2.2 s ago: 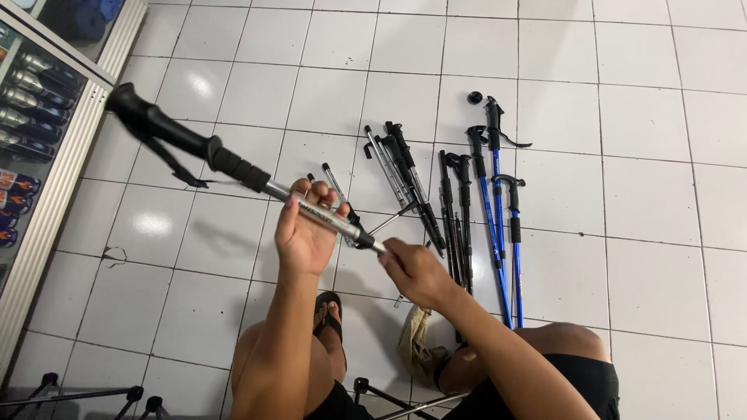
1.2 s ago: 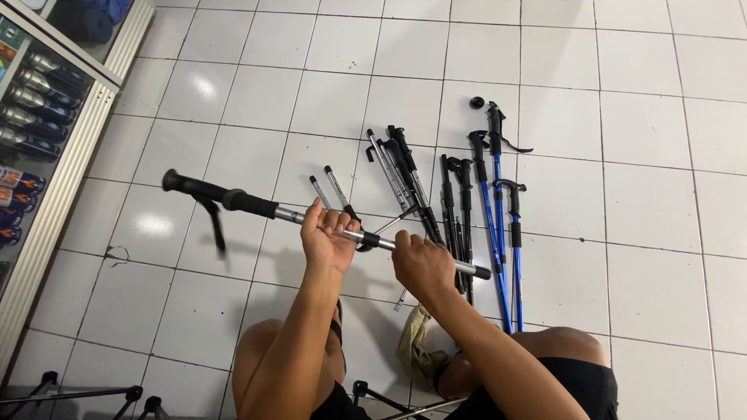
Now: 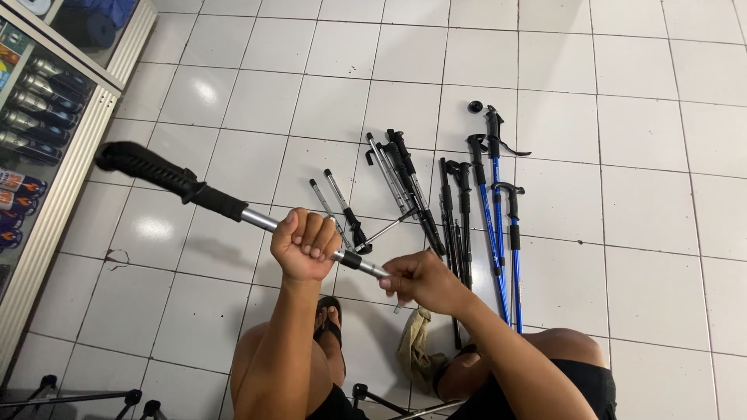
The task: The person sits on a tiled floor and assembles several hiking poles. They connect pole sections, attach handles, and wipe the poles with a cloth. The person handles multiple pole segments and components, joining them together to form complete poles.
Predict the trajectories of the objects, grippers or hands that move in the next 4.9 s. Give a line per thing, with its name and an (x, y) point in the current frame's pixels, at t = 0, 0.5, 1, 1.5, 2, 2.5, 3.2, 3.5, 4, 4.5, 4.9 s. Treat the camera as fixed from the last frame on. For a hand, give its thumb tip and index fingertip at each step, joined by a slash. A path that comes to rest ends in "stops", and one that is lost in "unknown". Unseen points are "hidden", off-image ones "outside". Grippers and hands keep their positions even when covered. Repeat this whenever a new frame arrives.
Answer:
silver hiking pole with black handle: (292, 233) (315, 230) (299, 214) (289, 228) (287, 225) (318, 280) (255, 276) (262, 271) (274, 271) (278, 270) (266, 275)
thin silver pole section with pointed black tip: hidden hidden hidden hidden (413, 282) (413, 282) (413, 282) (413, 282) (414, 281) (413, 297) (418, 280)
left hand: (296, 211)/(293, 241) (299, 202)/(305, 221) (290, 195)/(298, 205) (284, 202)/(289, 234) (262, 198)/(271, 224) (364, 258)/(353, 274) (289, 256)/(289, 268) (277, 251)/(286, 264) (296, 252)/(301, 266) (299, 255)/(303, 270) (285, 259)/(291, 271)
right hand: (382, 284)/(381, 287) (388, 257)/(396, 254) (381, 261)/(385, 259) (384, 262)/(398, 264) (409, 244)/(421, 240) (397, 251)/(417, 240) (455, 324)/(459, 324) (408, 322)/(433, 313) (403, 294)/(410, 297) (412, 308)/(417, 305) (422, 290)/(422, 283)

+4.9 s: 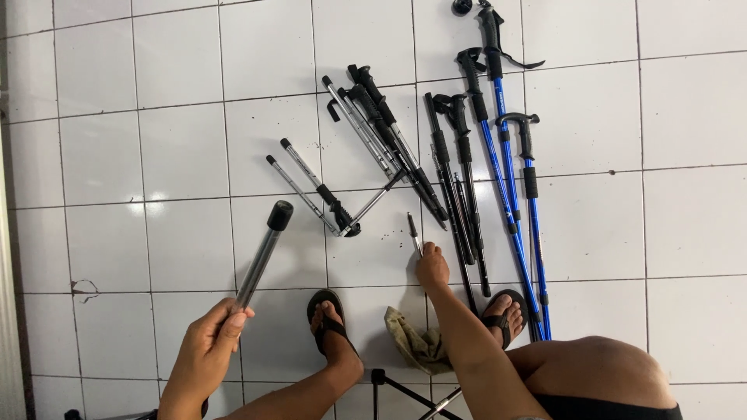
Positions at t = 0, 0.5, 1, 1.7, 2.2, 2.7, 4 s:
silver hiking pole with black handle: (219, 344) (206, 348) (210, 349) (214, 343) (216, 338) (268, 321) (419, 215)
thin silver pole section with pointed black tip: (419, 250) hidden hidden hidden hidden (429, 266) (429, 266)
thin silver pole section with pointed black tip: (375, 202) (375, 204) (375, 242) stops
silver pole section with black collar: (357, 126) (357, 126) (354, 126) (332, 191) stops
silver pole section with spring and white plug: (371, 134) (371, 134) (371, 134) (371, 134) (367, 151) (330, 279) (370, 292)
left hand: (239, 315)/(253, 323) (232, 333)/(247, 343) (243, 338)/(254, 350) (245, 330)/(258, 341) (247, 317)/(256, 309) (307, 295)/(301, 274) (331, 288)/(321, 272)
right hand: (425, 260)/(424, 251) (388, 216)/(385, 197) (390, 196)/(386, 184) (389, 205)/(392, 189) (391, 189)/(394, 195) (388, 237)/(387, 246) (395, 223)/(386, 234)

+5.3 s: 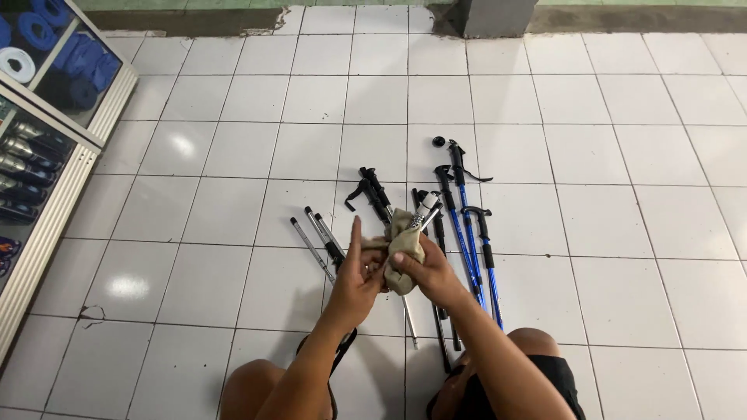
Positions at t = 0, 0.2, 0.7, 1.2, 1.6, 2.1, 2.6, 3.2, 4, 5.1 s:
khaki cloth: (400, 251) (423, 241) (393, 254) (460, 216) (367, 259) (368, 243) (369, 250) (415, 240) (418, 248) (425, 259)
silver pole section with spring and white plug: (385, 271) (406, 270) (407, 226) (418, 275) (356, 309) (367, 305) (358, 301) (362, 292) (366, 290) (360, 309)
left hand: (381, 265)/(354, 218) (396, 290)/(393, 284) (389, 284)/(381, 293) (396, 326)/(389, 335) (373, 284)/(380, 298) (380, 264)/(388, 285) (375, 260)/(381, 286) (387, 260)/(395, 258) (379, 267)/(389, 276) (373, 263)/(385, 261)
right hand: (392, 257)/(390, 246) (440, 220)/(439, 219) (381, 278)/(374, 259) (463, 201)/(457, 209) (379, 253)/(367, 230) (381, 237)/(368, 211) (373, 233)/(372, 228) (413, 239)/(419, 210) (409, 230)/(397, 213) (407, 251)/(401, 222)

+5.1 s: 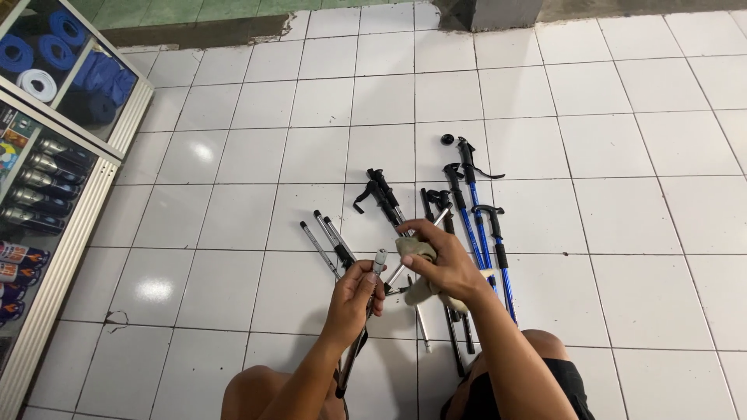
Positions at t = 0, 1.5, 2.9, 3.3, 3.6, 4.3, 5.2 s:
khaki cloth: (420, 271) (407, 298) (413, 269) (409, 281) (401, 285) (397, 292) (400, 310)
silver pole section with spring and white plug: (362, 321) (366, 319) (353, 319) (353, 321) (355, 322) (355, 315) (356, 337)
left hand: (373, 274)/(385, 271) (389, 281)/(386, 282) (365, 294)/(375, 301) (362, 296)/(374, 300) (368, 298)/(379, 302) (381, 293)/(374, 293) (382, 288)/(379, 295)
right hand: (404, 261)/(399, 231) (389, 278)/(395, 263) (381, 284)/(391, 257) (396, 262)/(400, 246) (375, 324)/(373, 270) (384, 284)/(380, 261) (390, 268)/(366, 258)

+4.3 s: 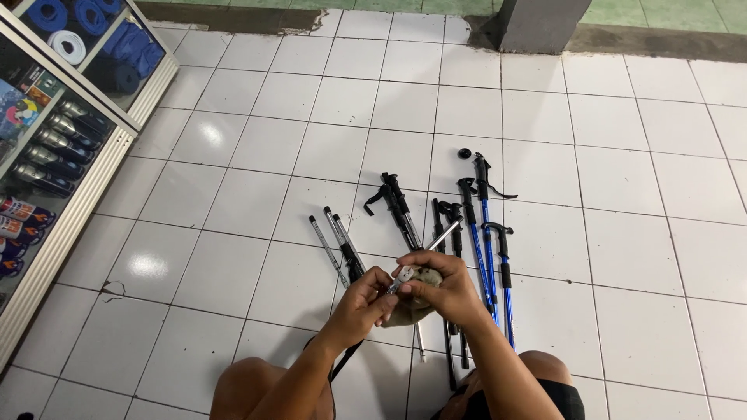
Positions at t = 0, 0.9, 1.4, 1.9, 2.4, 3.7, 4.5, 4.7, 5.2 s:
khaki cloth: (414, 297) (410, 315) (418, 325) (415, 324) (408, 316) (426, 289) (426, 278) (432, 276) (429, 323)
silver pole section with spring and white plug: (369, 315) (368, 337) (357, 326) (356, 325) (361, 322) (361, 324) (368, 354) (367, 355) (371, 333)
left hand: (397, 297)/(389, 296) (397, 292)/(394, 299) (380, 277)/(384, 277) (380, 279)/(382, 278) (391, 288)/(388, 291) (389, 285)/(392, 278) (390, 300)/(395, 296) (390, 299)/(413, 290) (401, 300)/(402, 315)
right hand: (402, 288)/(400, 265) (412, 273)/(386, 260) (420, 263)/(415, 274) (416, 271)/(403, 265) (400, 302)/(383, 281) (442, 263)/(441, 230) (390, 290)/(383, 285) (419, 270)/(418, 257) (413, 282)/(409, 278)

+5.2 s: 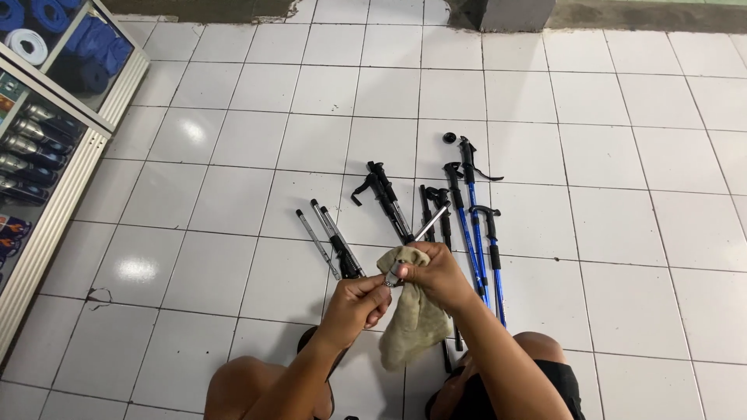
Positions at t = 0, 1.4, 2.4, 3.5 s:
khaki cloth: (411, 313) (411, 282) (404, 284) (371, 354)
silver pole section with spring and white plug: (358, 324) (328, 307) (333, 299) (302, 303)
left hand: (387, 289)/(389, 305) (372, 271)/(379, 255) (351, 262)/(356, 246) (292, 241)/(311, 237)
right hand: (397, 271)/(394, 267) (394, 270)/(394, 240) (423, 237)/(427, 233) (409, 279)/(413, 264)

